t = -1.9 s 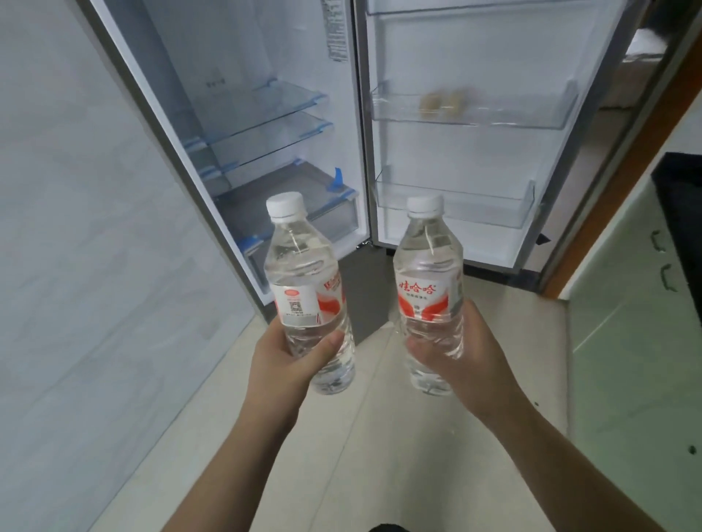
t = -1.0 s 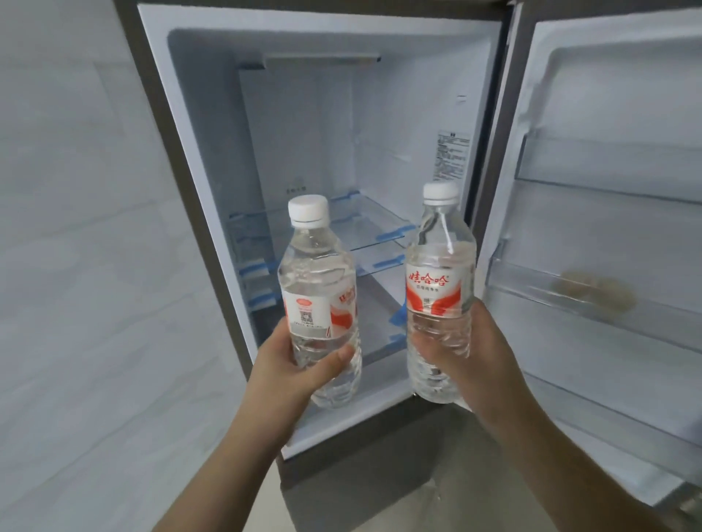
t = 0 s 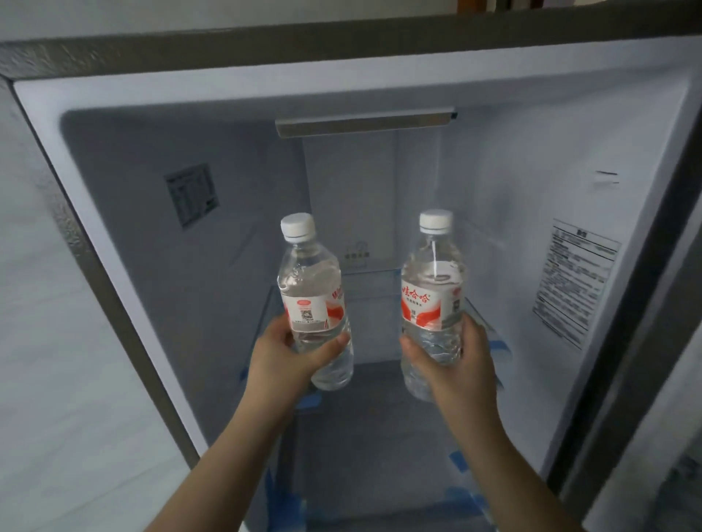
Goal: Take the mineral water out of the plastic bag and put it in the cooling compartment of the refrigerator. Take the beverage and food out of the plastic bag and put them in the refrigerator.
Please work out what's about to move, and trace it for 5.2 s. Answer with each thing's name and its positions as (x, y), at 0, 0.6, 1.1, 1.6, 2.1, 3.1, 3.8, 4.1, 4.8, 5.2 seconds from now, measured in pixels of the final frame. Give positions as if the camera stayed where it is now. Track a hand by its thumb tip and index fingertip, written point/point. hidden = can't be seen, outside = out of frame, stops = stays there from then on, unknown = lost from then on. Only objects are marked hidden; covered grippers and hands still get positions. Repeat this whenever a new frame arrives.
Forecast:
clear water bottle with red and white label: (315, 304) (314, 271) (328, 261) (334, 250) (330, 249) (338, 260) (338, 260) hidden hidden hidden
clear water bottle with red and white label: (432, 305) (396, 273) (386, 262) (381, 250) (383, 251) (383, 251) (383, 251) hidden hidden hidden
left hand: (344, 342)/(325, 321) (340, 303)/(321, 282) (352, 286)/(338, 270) (350, 278)/(335, 261) (347, 287)/(333, 272) (350, 428)/(335, 393) outside unknown
right hand: (402, 342)/(435, 306) (370, 298)/(393, 277) (362, 284)/(380, 268) (363, 275)/(376, 257) (379, 275)/(409, 258) (405, 412)/(412, 388) outside outside unknown

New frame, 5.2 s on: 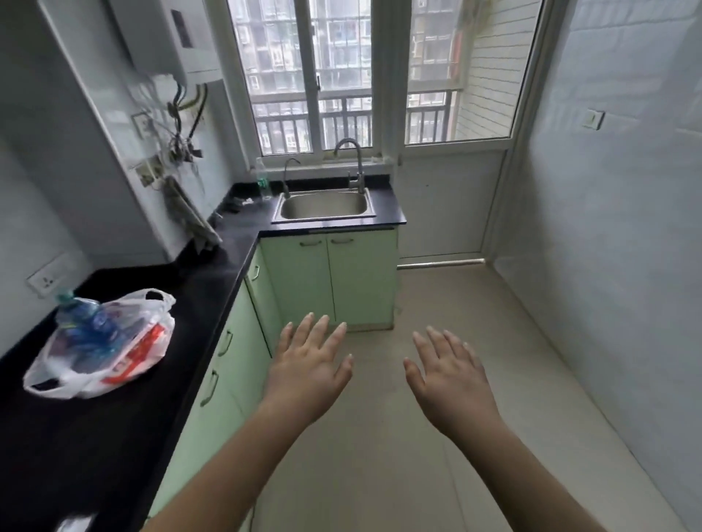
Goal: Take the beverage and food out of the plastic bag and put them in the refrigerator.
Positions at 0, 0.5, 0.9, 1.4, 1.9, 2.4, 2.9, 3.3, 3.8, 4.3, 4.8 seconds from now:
red food packet: hidden hidden hidden hidden (121, 330) (121, 330) (121, 330) (121, 330) (121, 330) (121, 330) (116, 308)
left hand: (350, 355)/(344, 314) (193, 356)/(177, 326) (101, 356)/(91, 334) (83, 350)/(71, 340) (124, 300)/(98, 296) (108, 320)/(86, 320) (106, 336)/(91, 335) (113, 342)/(98, 343) (99, 340)/(80, 347) (100, 328)/(73, 336) (87, 329)/(64, 339)
right hand: (413, 359)/(414, 325) (286, 330)/(289, 304) (187, 320)/(191, 295) (146, 318)/(148, 298) (165, 284)/(160, 274) (130, 302)/(119, 293) (120, 322)/(111, 317) (129, 333)/(114, 337) (140, 354)/(115, 352) (149, 342)/(131, 345) (132, 307)/(131, 302)

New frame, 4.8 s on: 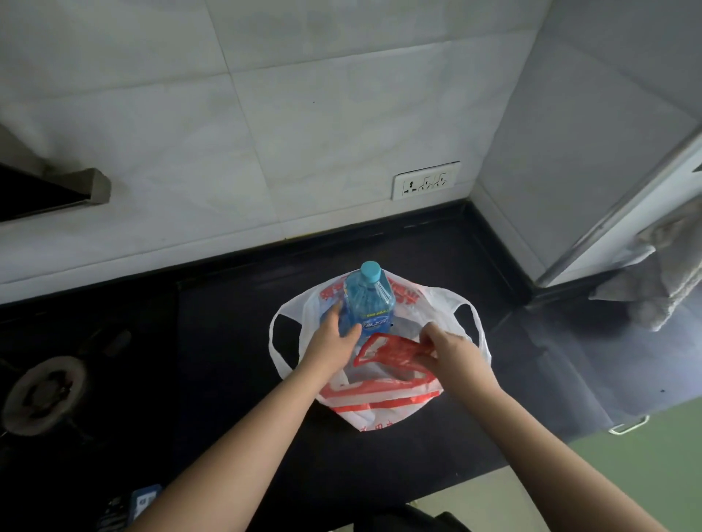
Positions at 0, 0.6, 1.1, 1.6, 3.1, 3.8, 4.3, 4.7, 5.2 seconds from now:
blue beverage bottle: (369, 302) (368, 301) (364, 301) (367, 302) (196, 328) (142, 493) outside hidden hidden
red food packet: (393, 354) (435, 336) (444, 327) (446, 319) (333, 372) (331, 476) outside hidden hidden
left hand: (360, 319)/(343, 297) (386, 323)/(352, 288) (372, 331)/(363, 282) (394, 323)/(350, 299) (201, 390)/(203, 328) outside/(147, 494) outside unknown
right hand: (416, 352)/(423, 346) (443, 340)/(450, 333) (450, 331)/(459, 325) (450, 321)/(457, 315) (353, 360)/(359, 349) (349, 445)/(344, 416) outside unknown

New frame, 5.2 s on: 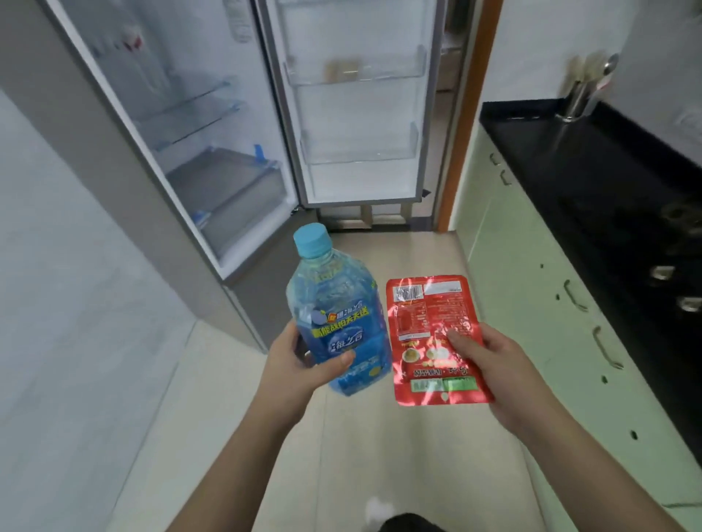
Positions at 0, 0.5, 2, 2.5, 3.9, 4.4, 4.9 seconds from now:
blue beverage bottle: (339, 313) (313, 262) (237, 165) (236, 133) (190, 148) (179, 146) (177, 145)
red food packet: (438, 340) (387, 274) (281, 155) (272, 127) (230, 170) (205, 179) (200, 181)
left hand: (351, 356)/(334, 318) (329, 287)/(308, 269) (250, 172)/(231, 171) (254, 135)/(234, 142) (202, 152)/(185, 155) (194, 147)/(176, 155) (194, 144)/(175, 154)
right hand: (448, 334)/(443, 327) (395, 260)/(390, 260) (283, 145)/(281, 150) (272, 115)/(270, 121) (231, 169)/(232, 170) (211, 178)/(205, 178) (198, 173)/(197, 178)

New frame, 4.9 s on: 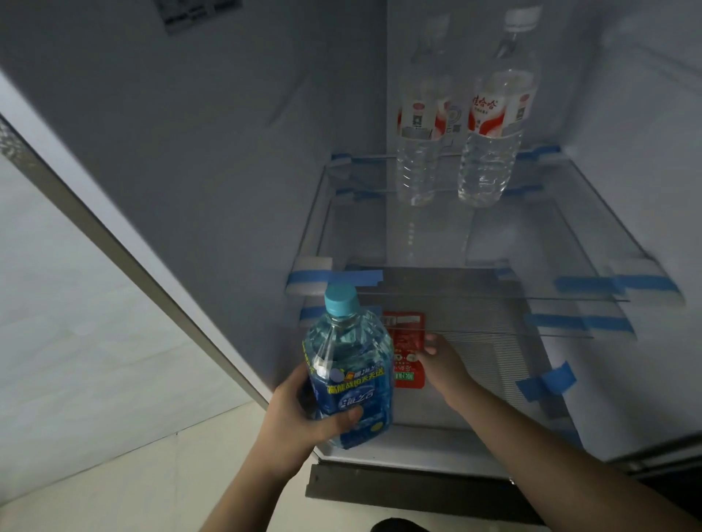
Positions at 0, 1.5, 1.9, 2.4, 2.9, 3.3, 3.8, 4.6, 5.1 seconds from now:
blue beverage bottle: (350, 369) (471, 271) (484, 217) (475, 188) (463, 191) (461, 182) (457, 162) stops
left hand: (359, 416)/(340, 369) (458, 340)/(432, 262) (472, 288)/(448, 214) (471, 243)/(451, 177) (466, 233)/(448, 185) (467, 224)/(441, 174) (449, 203)/(421, 165) (433, 229)/(414, 182) (431, 344)/(433, 298)
right hand: (410, 343)/(406, 344) (487, 357)/(480, 321) (461, 312)/(472, 284) (457, 274)/(476, 244) (456, 263)/(475, 232) (452, 248)/(474, 223) (448, 227)/(468, 213) (471, 249)/(492, 230) (459, 353)/(485, 315)

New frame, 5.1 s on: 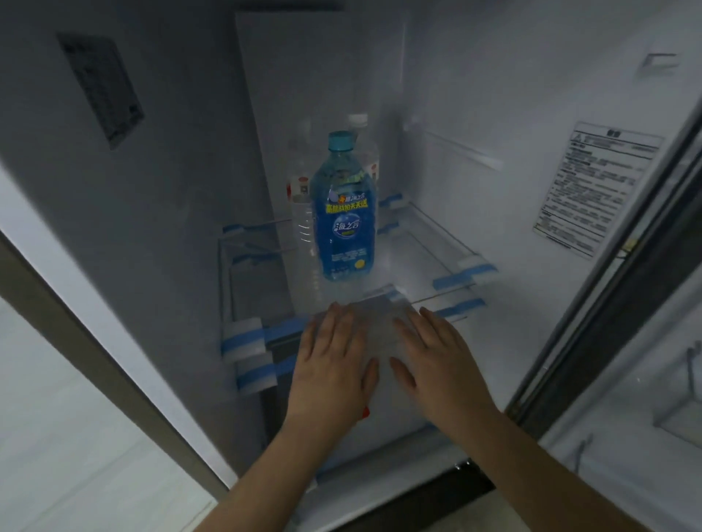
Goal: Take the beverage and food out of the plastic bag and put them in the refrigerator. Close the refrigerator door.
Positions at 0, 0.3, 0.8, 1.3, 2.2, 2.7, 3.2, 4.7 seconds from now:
refrigerator door: (642, 422) (642, 422) (642, 422) (642, 422) (642, 422) outside outside outside
left hand: (372, 359)/(360, 323) (430, 401)/(417, 359) (573, 498)/(543, 449) outside outside outside outside outside
right hand: (393, 359)/(400, 323) (450, 415)/(457, 378) outside/(598, 483) outside outside outside outside outside

